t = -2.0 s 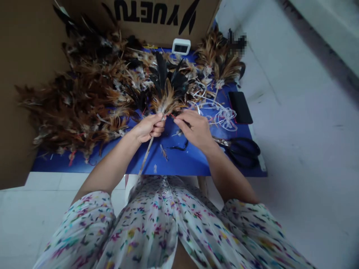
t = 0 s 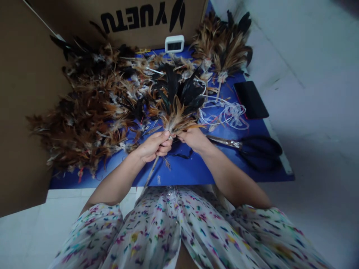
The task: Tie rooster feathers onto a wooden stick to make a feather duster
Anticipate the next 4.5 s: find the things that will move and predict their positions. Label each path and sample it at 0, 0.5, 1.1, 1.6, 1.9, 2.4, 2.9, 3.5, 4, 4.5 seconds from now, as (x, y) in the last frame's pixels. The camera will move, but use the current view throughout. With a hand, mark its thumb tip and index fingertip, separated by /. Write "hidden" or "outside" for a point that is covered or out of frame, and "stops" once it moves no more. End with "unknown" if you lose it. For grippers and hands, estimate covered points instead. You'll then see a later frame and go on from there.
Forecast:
left hand: (173, 132)/(172, 139) (173, 131)/(168, 137) (174, 129)/(165, 136) (172, 127)/(165, 135) (172, 128)/(167, 136) (167, 128)/(167, 138) (164, 129)/(165, 139) (163, 128)/(163, 133) (163, 134)/(164, 133) (165, 140)/(167, 137)
right hand: (172, 130)/(177, 134) (171, 129)/(174, 131) (175, 135)/(177, 140) (174, 135)/(172, 138) (172, 134)/(170, 137) (171, 133)/(170, 137) (170, 133)/(171, 142) stops

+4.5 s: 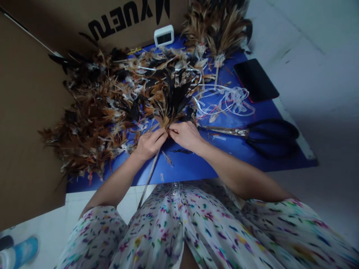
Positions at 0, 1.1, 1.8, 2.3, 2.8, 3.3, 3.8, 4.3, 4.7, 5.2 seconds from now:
right hand: (170, 130)/(170, 137) (172, 133)/(171, 137) (172, 136)/(170, 140) (174, 135)/(170, 133) (172, 133)/(169, 136) (172, 137)/(171, 140) (170, 139)/(170, 142) (170, 133)/(167, 134) stops

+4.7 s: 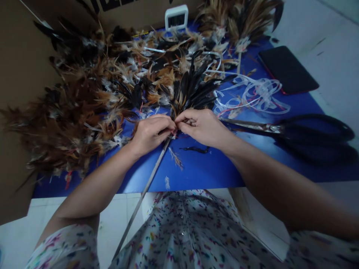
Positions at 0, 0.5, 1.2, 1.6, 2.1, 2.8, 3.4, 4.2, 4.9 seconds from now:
left hand: (174, 129)/(174, 132) (173, 130)/(179, 128) (173, 130)/(181, 125) (174, 129)/(180, 123) (173, 132)/(176, 125) (172, 134)/(175, 131) (173, 132)/(174, 129) stops

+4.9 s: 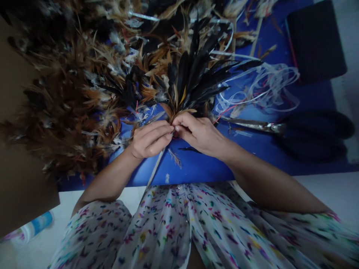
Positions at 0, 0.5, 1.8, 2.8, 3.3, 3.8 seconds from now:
right hand: (177, 128)/(174, 129) (178, 129)/(175, 128) (172, 136)/(173, 126) (177, 131)/(178, 129) stops

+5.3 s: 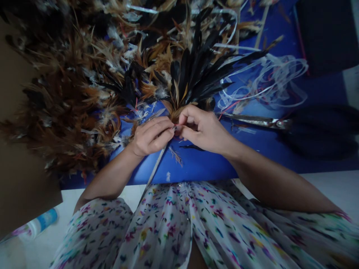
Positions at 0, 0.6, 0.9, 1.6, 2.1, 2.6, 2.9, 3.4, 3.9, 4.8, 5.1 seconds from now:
feather duster on wooden stick: (179, 111) (179, 111) (178, 112) (177, 115) (178, 114) (181, 112) (179, 114) (178, 116) stops
short red string piece: hidden hidden (174, 128) (173, 125) (174, 124) (176, 127) (178, 127) (179, 128) (182, 131) (179, 131) (187, 128)
left hand: (171, 132)/(173, 130) (171, 132)/(172, 130) (169, 128)/(164, 119) (167, 128)/(159, 117) (167, 120)/(166, 121) (173, 126)/(169, 126) (177, 125)/(171, 122) (179, 132)/(172, 127) (179, 133)/(173, 131) (176, 132)/(178, 132) (176, 132)/(174, 132)
right hand: (177, 130)/(182, 126) (178, 126)/(179, 127) (181, 125)/(181, 127) (187, 124)/(186, 128) (187, 123)/(185, 126) (188, 121)/(184, 121) (187, 123)/(183, 123) (183, 127)/(183, 127) (184, 129)/(183, 129) (179, 131)/(181, 133) (191, 124)/(194, 121)

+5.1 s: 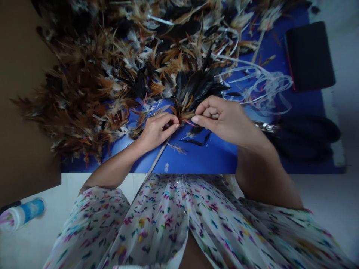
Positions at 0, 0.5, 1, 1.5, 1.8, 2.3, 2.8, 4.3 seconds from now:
short red string piece: (190, 122) (210, 122) (234, 123) stops
right hand: (194, 119)/(196, 117) (191, 122)/(185, 123) (184, 123)/(179, 125) (180, 125)/(177, 129) (179, 126)/(179, 131) stops

